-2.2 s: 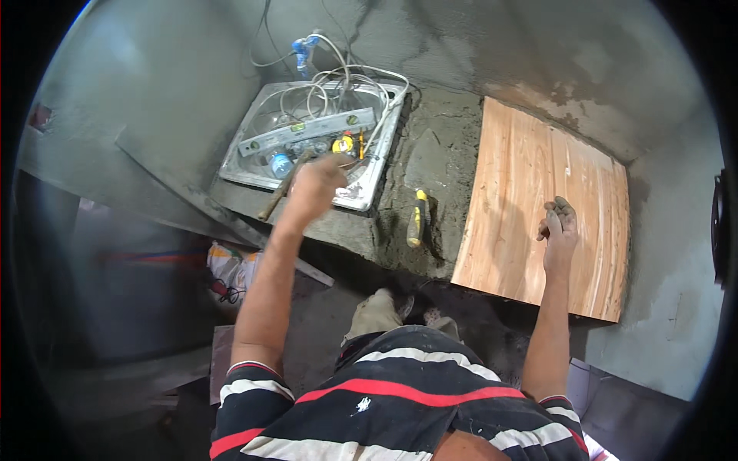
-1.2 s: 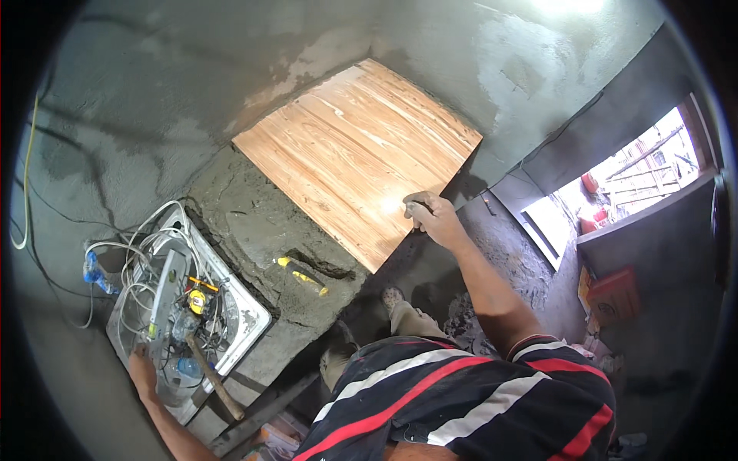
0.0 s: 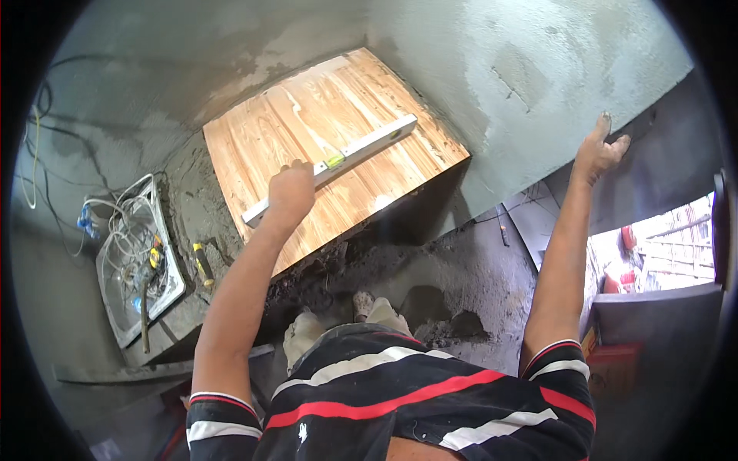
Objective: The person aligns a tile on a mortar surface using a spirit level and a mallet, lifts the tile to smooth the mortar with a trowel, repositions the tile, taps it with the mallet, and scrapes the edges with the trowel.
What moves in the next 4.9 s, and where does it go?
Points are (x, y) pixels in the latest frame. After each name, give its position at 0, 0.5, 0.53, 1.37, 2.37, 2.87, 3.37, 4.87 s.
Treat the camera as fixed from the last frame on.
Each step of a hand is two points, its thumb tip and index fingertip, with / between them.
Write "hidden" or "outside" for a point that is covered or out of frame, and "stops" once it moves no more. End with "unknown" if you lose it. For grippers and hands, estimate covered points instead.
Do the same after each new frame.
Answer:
silver spirit level: (334, 166) (351, 167) (340, 162) stops
rubber mallet with wooden handle: (143, 307) (143, 307) (143, 307) (143, 307) (143, 307) (143, 290) (128, 301) (135, 186)
left hand: (304, 182)/(306, 175) (316, 188)/(314, 164) (314, 188)/(311, 161) (161, 288)/(159, 285) (172, 274)/(173, 274) (144, 307)/(140, 310) (133, 320)/(137, 327) (146, 238)/(152, 230)
right hand: (605, 110)/(622, 127) (595, 102)/(615, 116) (595, 102)/(615, 116) (601, 114)/(605, 140) (619, 135)/(621, 156) unknown

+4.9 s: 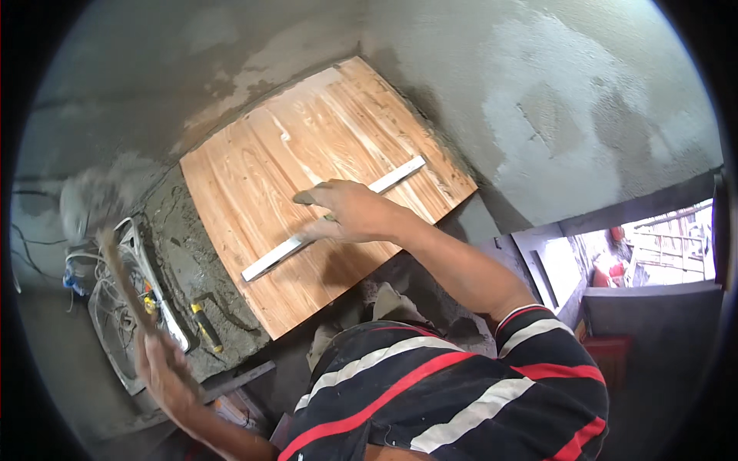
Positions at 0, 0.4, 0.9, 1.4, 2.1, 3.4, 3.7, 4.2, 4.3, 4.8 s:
rubber mallet with wooden handle: (119, 271) (454, 95) (440, 133) (437, 140) (498, 154) (300, 115) (256, 139) (254, 138) (249, 138) (392, 82)
left hand: (149, 334)/(150, 316) (376, 172)/(376, 169) (364, 150)/(356, 127) (364, 147)/(356, 125) (358, 141)/(351, 120) (275, 197)/(252, 170) (274, 198)/(248, 173) (276, 196)/(249, 172) (272, 200)/(246, 175) (328, 150)/(315, 126)
right hand: (305, 237)/(296, 196) (421, 106)/(414, 118) (443, 144)/(446, 133) (442, 152)/(446, 144) (496, 170)/(494, 160) (315, 124)/(309, 106) (266, 143)/(260, 131) (265, 145)/(263, 137) (270, 141)/(268, 129) (396, 91)/(397, 79)

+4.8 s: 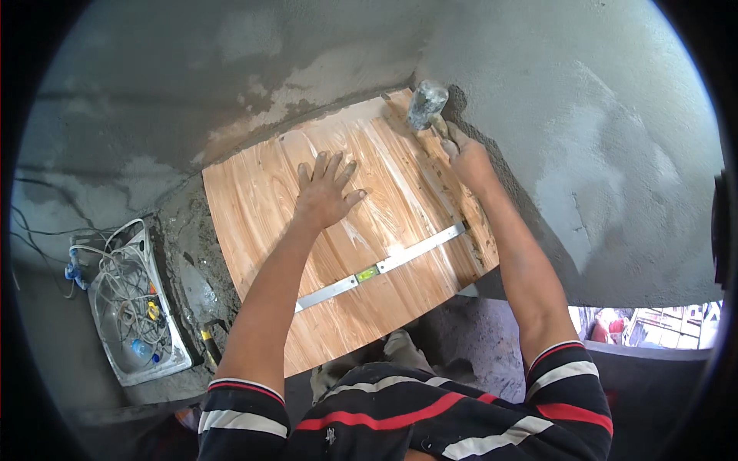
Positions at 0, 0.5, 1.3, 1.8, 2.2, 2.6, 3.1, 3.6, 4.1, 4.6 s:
silver spirit level: (367, 274) (367, 274) (367, 274) (367, 274) (364, 271) (391, 222) (410, 187) stops
rubber mallet with wooden handle: (442, 131) (424, 134) (425, 142) (472, 140) (560, 243) (565, 319) (551, 344) (543, 315) (526, 302) (510, 287)
left hand: (362, 194)/(351, 163) (361, 195)/(349, 165) (353, 199)/(341, 169) (322, 291)/(319, 271) (327, 287)/(326, 280) (362, 200)/(366, 200) (391, 159)/(397, 162) (334, 210)/(322, 178) (331, 225)/(314, 195) (332, 224)/(314, 194)
right hand: (445, 144)/(448, 128) (430, 147)/(431, 139) (428, 153)/(432, 143) (476, 155)/(478, 141) (554, 264)/(557, 241) (556, 334)/(562, 315) (544, 356)/(553, 338) (535, 327)/(534, 319) (521, 309)/(520, 306) (507, 294)/(511, 284)

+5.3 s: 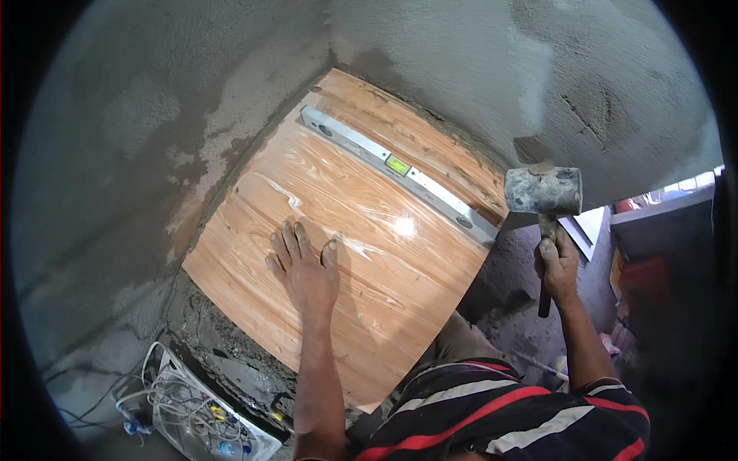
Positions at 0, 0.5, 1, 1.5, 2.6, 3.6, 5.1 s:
rubber mallet with wooden handle: (547, 228) (510, 279) (490, 303) (548, 214) (390, 97) (369, 99) (241, 253)
left hand: (330, 245)/(296, 226) (333, 244)/(296, 227) (334, 243)/(298, 226) (356, 253)/(323, 229) (318, 221)/(281, 209) unknown
right hand: (546, 239)/(540, 237) (510, 291)/(508, 278) (489, 317)/(491, 294) (549, 231)/(550, 207) (403, 108)/(393, 86) (379, 105)/(373, 88) (254, 254)/(250, 236)

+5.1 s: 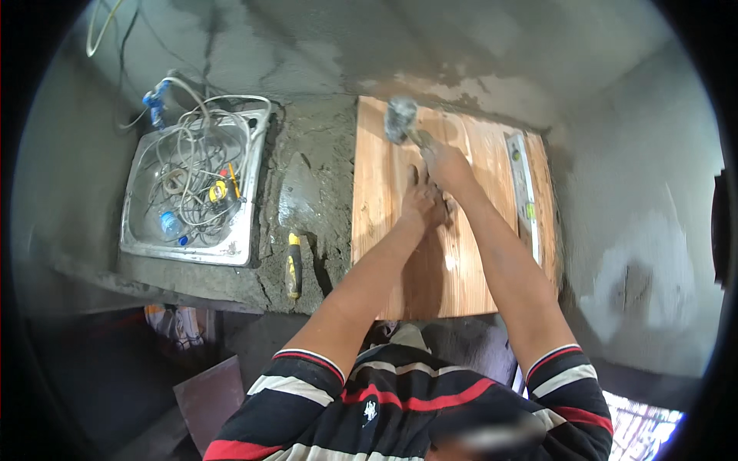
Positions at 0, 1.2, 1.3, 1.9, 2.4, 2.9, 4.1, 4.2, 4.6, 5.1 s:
silver spirit level: (528, 212) (528, 212) (528, 212) (528, 212) (528, 212) (528, 212) (523, 222) (518, 242) (481, 287) (482, 285)
rubber mallet with wooden handle: (416, 138) (485, 289) (487, 285) (502, 304) (471, 332) (454, 391) (246, 356) (241, 359) (238, 355) (248, 347)
left hand: (455, 204)/(445, 172) (450, 205)/(450, 174) (452, 205)/(451, 174) (445, 199)/(442, 170) (414, 216)/(414, 183) (432, 192)/(425, 186) (235, 343)/(224, 296) (227, 349)/(215, 304) (228, 343)/(214, 307) (238, 327)/(229, 294)
right hand: (427, 148)/(430, 139) (476, 304)/(491, 284) (478, 302)/(492, 282) (493, 315)/(501, 299) (462, 342)/(473, 336) (444, 394)/(453, 397) (526, 237)/(532, 234) (523, 255)/(528, 248) (489, 292)/(489, 280) (536, 292)/(541, 267)

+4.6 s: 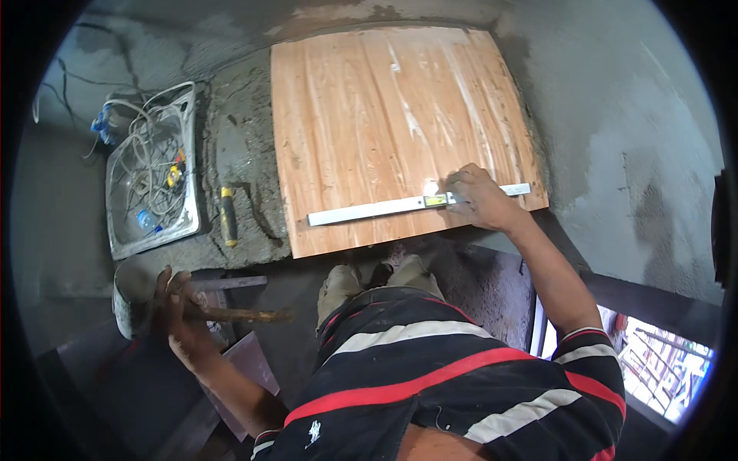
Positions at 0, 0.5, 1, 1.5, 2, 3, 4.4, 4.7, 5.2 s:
rubber mallet with wooden handle: (187, 309) (191, 299) (190, 267) (185, 258) (236, 239) (582, 180) (530, 116) (522, 96) (551, 154)
left hand: (172, 296)/(165, 268) (173, 278)/(172, 253) (170, 243)/(167, 212) (165, 235)/(162, 194) (215, 215)/(213, 160) (473, 110)/(460, 82) (499, 167)/(501, 130) (500, 165)/(503, 130) unknown
right hand: (452, 208)/(450, 194) (505, 200)/(508, 169) (470, 296)/(471, 287) (469, 289)/(469, 282) (466, 295)/(465, 280) (571, 212)/(579, 197) (532, 142)/(534, 137) (526, 124)/(529, 116) (552, 181)/(559, 165)

